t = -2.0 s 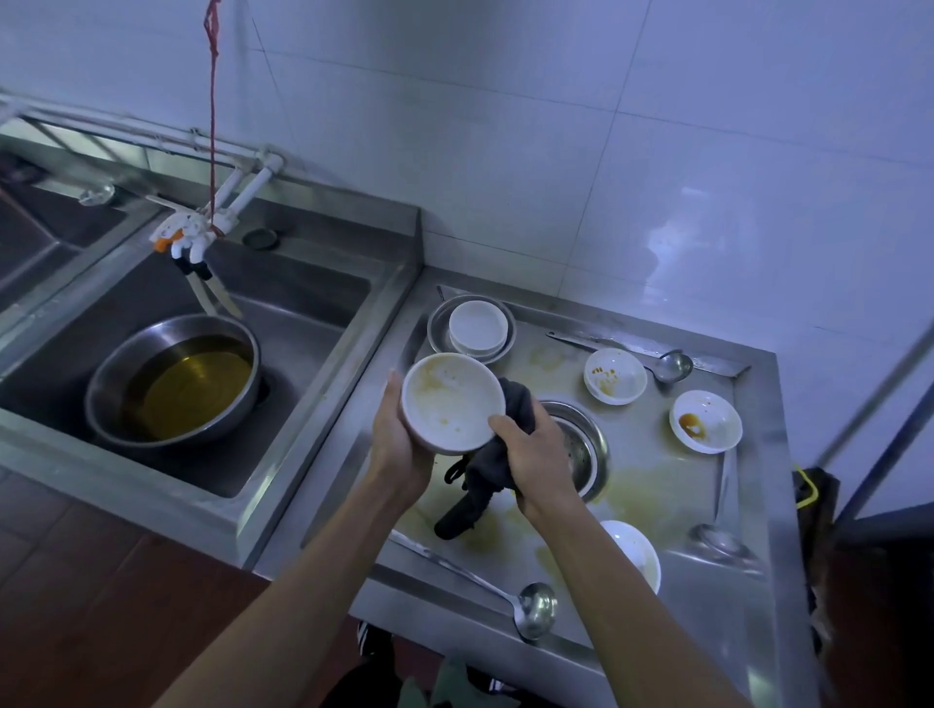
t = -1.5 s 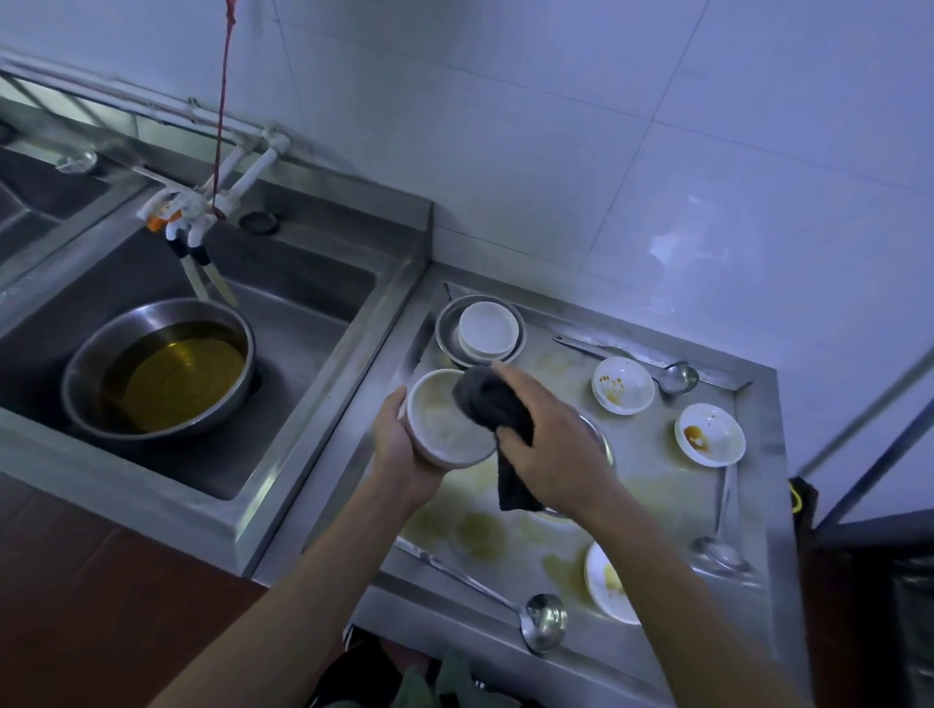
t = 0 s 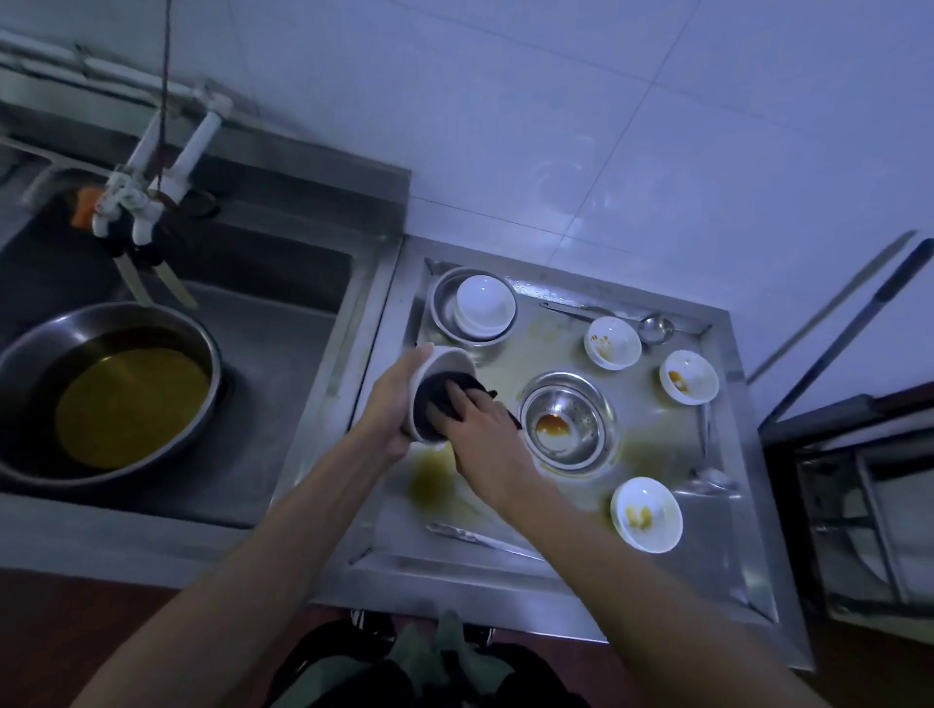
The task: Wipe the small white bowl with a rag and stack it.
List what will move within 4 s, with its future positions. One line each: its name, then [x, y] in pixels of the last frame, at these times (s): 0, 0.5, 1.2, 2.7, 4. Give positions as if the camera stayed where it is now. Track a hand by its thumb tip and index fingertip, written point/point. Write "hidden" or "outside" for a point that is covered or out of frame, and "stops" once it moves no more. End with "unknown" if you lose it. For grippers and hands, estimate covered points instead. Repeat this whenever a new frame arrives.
small white bowl: [439, 391] [445, 393] [446, 375] [430, 383] [467, 359]
dark rag: [447, 401] [436, 460] [446, 398] [450, 358] [538, 420]
left hand: [430, 348]/[450, 369] [425, 350]/[450, 371] [434, 335]/[464, 351] [426, 335]/[473, 339] [438, 318]/[466, 329]
right hand: [460, 439]/[431, 403] [444, 437]/[413, 406] [456, 381]/[435, 359] [460, 361]/[457, 329] [548, 399]/[537, 380]

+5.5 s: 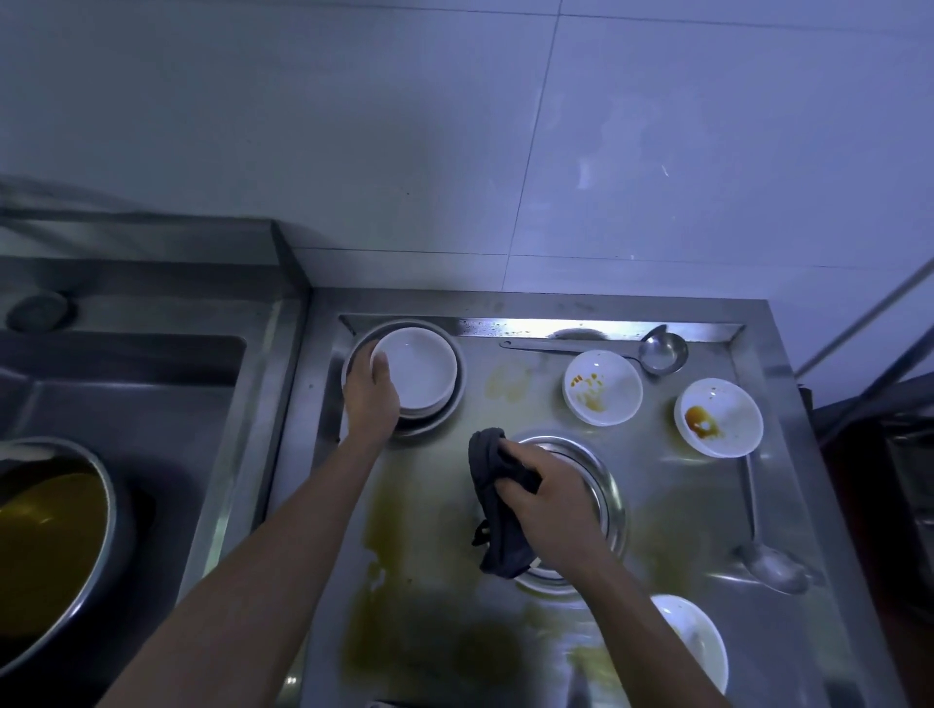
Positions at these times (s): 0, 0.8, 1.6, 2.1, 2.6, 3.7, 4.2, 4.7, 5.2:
small white bowl: [687, 642] [687, 642] [672, 629] [687, 622] [668, 659] [726, 684] [659, 606] [643, 603] [650, 615]
dark rag: [499, 501] [668, 663] outside [745, 663] [719, 673] [762, 666] [737, 639] [737, 661] [717, 675]
left hand: [376, 354]/[377, 346] [536, 673]/[550, 668] [664, 702]/[656, 691] [706, 650]/[712, 630] [697, 689]/[713, 649] outside/[744, 670] [689, 638]/[700, 609] [671, 626]/[664, 584] [656, 625]/[662, 604]
right hand: [505, 484]/[493, 441] [684, 653]/[678, 602] outside/[822, 686] [762, 679]/[725, 618] outside/[683, 620] [794, 645]/[732, 557] [766, 675]/[733, 576] [757, 703]/[731, 611] [760, 691]/[710, 603]

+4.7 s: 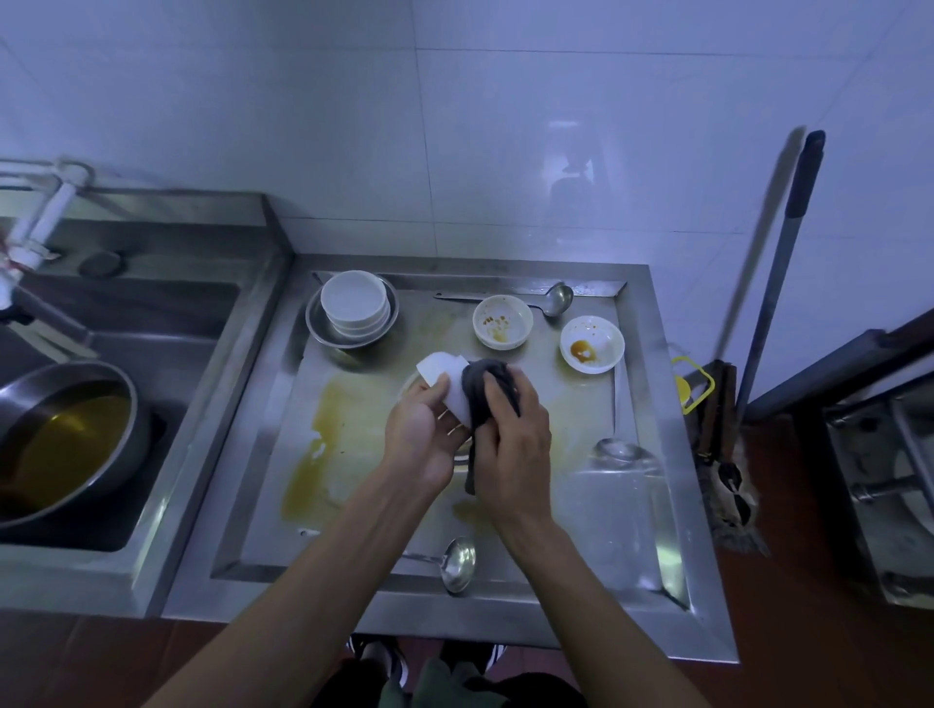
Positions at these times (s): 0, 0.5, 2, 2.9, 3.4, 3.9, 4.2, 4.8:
small white bowl: [447, 385] [454, 394] [430, 347] [436, 352] [466, 407] [452, 372] [460, 382] [368, 411]
dark rag: [486, 401] [487, 426] [464, 359] [466, 407] [505, 415] [494, 423] [489, 440] [439, 450]
left hand: [447, 379]/[458, 370] [444, 385]/[456, 383] [422, 351]/[437, 343] [390, 354]/[424, 341] [454, 401]/[456, 398] [439, 432]/[447, 426] [465, 439]/[474, 407] [331, 392]/[381, 380]
right hand: [493, 422]/[488, 376] [505, 426]/[493, 391] [478, 363]/[470, 312] [479, 400]/[495, 349] [514, 380]/[484, 347] [487, 383]/[502, 348] [499, 401]/[501, 377] [426, 410]/[436, 382]

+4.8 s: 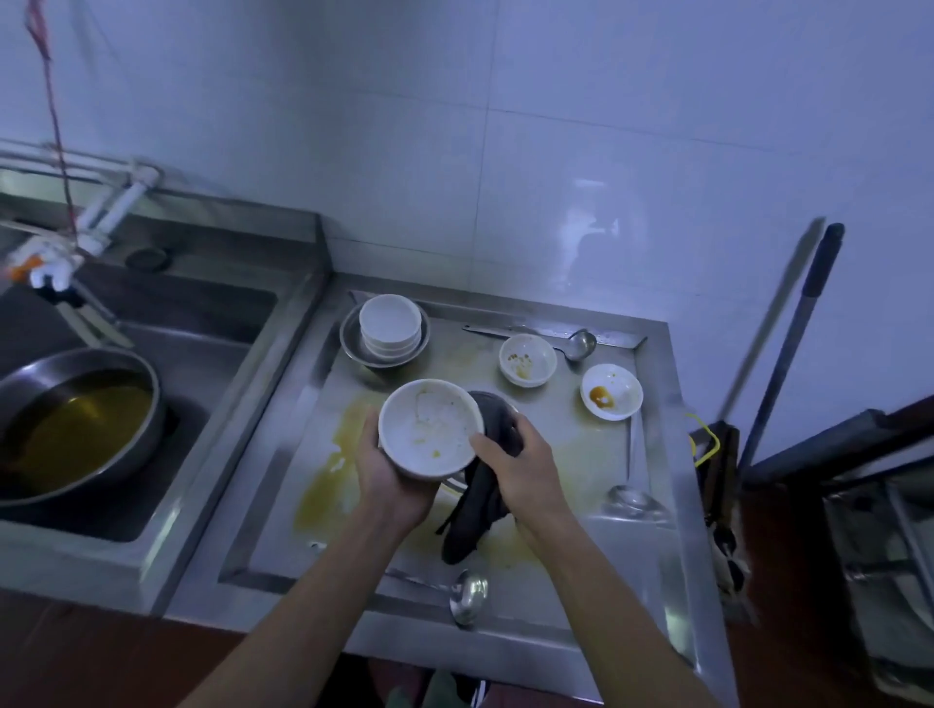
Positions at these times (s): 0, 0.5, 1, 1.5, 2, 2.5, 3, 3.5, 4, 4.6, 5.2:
small white bowl: [430, 429] [378, 431] [354, 399] [322, 379] [317, 373] [310, 375] [311, 369] [301, 370] [305, 366] [309, 367] [302, 383]
dark rag: [482, 476] [382, 432] [297, 471] [305, 403] [317, 410] [301, 402] [309, 404] [310, 359] [304, 369] [335, 359] [303, 399]
left hand: [381, 408]/[424, 402] [354, 390]/[400, 398] [334, 356]/[356, 357] [298, 338]/[338, 356] [297, 342]/[323, 343] [279, 330]/[321, 348] [280, 323]/[319, 339] [271, 324]/[316, 336] [273, 323]/[314, 335] [277, 326]/[317, 338] [277, 341]/[323, 351]
right hand: [473, 436]/[484, 410] [384, 435]/[362, 407] [330, 430]/[325, 435] [313, 379]/[310, 348] [318, 400]/[308, 368] [305, 416]/[293, 395] [318, 410]/[313, 378] [321, 388]/[311, 358] [313, 384]/[305, 359] [333, 386]/[325, 359] [305, 369]/[308, 352]

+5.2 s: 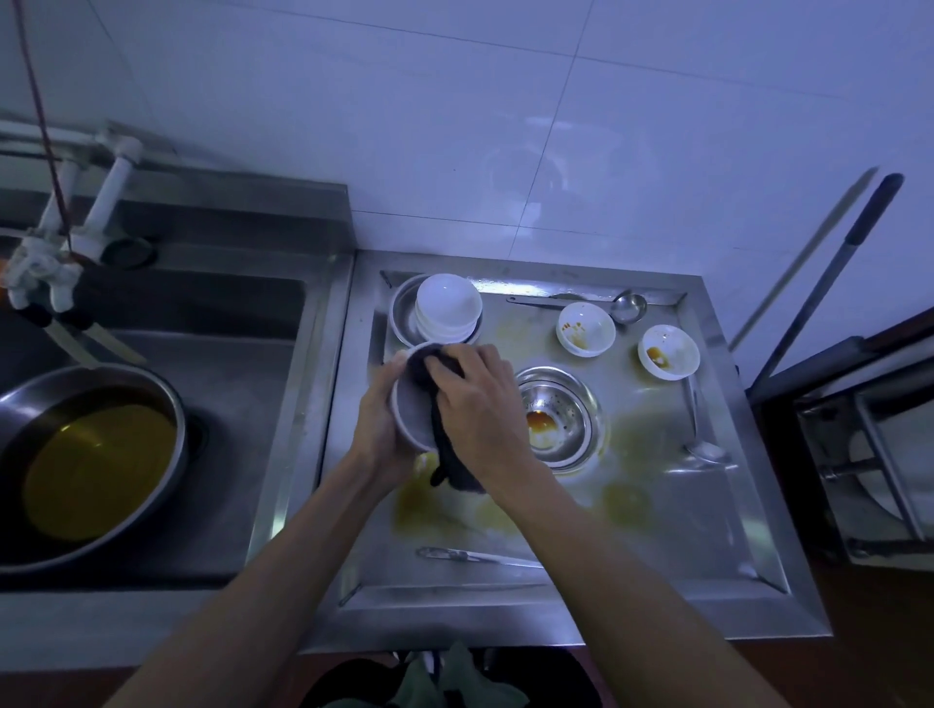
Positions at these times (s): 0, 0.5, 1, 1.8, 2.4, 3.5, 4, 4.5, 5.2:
small white bowl: [425, 396] [442, 386] [460, 316] [448, 297] stops
small white bowl with red specks: [585, 330] [585, 330] [585, 330] [585, 330] [585, 330] [587, 325] [618, 342] [615, 365] [588, 358]
dark rag: [445, 416] [515, 392] [553, 350] [545, 358] [545, 385] [691, 386] [699, 371] [641, 354] [597, 385]
left hand: [415, 357]/[446, 359] [414, 348]/[439, 355] [445, 281]/[451, 287] [428, 277]/[427, 268] [438, 295]/[430, 278] [590, 355]/[593, 347] [612, 349]/[610, 353] [621, 367]/[622, 366] [589, 370]/[585, 360]
right hand: [444, 384]/[434, 362] [535, 367]/[529, 342] [568, 341]/[563, 317] [555, 354]/[550, 333] [556, 378]/[551, 355] [696, 382]/[702, 362] [704, 367]/[701, 343] [657, 325]/[638, 300] [620, 314]/[597, 312]

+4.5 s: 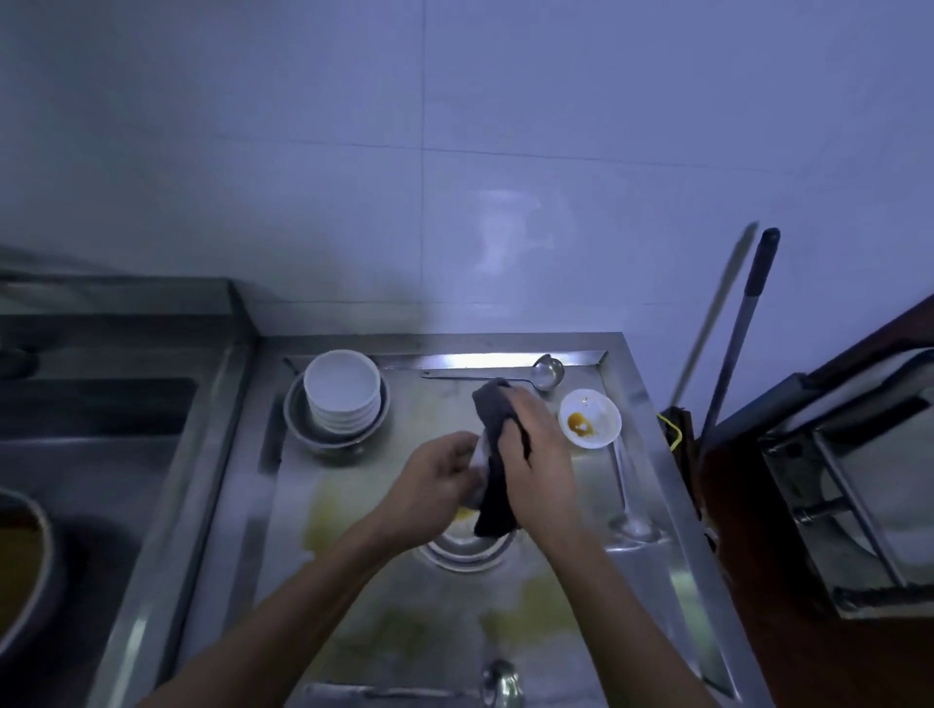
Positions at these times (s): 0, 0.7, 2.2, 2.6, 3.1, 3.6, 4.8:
small white bowl with red specks: [480, 464] [412, 480] [398, 437] [414, 474] [380, 445] [393, 497] [342, 480]
dark rag: [498, 454] [440, 500] [431, 482] [457, 505] [398, 489] [433, 506] [389, 518]
left hand: [482, 469]/[485, 467] [399, 500]/[410, 480] [377, 429]/[395, 416] [382, 460]/[409, 444] [358, 445]/[390, 441] [364, 488]/[395, 467] [303, 501]/[341, 446]
right hand: [510, 422]/[493, 393] [449, 422]/[441, 414] [427, 530]/[424, 463] [478, 469]/[463, 419] [392, 544]/[378, 483] [454, 501]/[421, 450] [406, 499]/[410, 432]

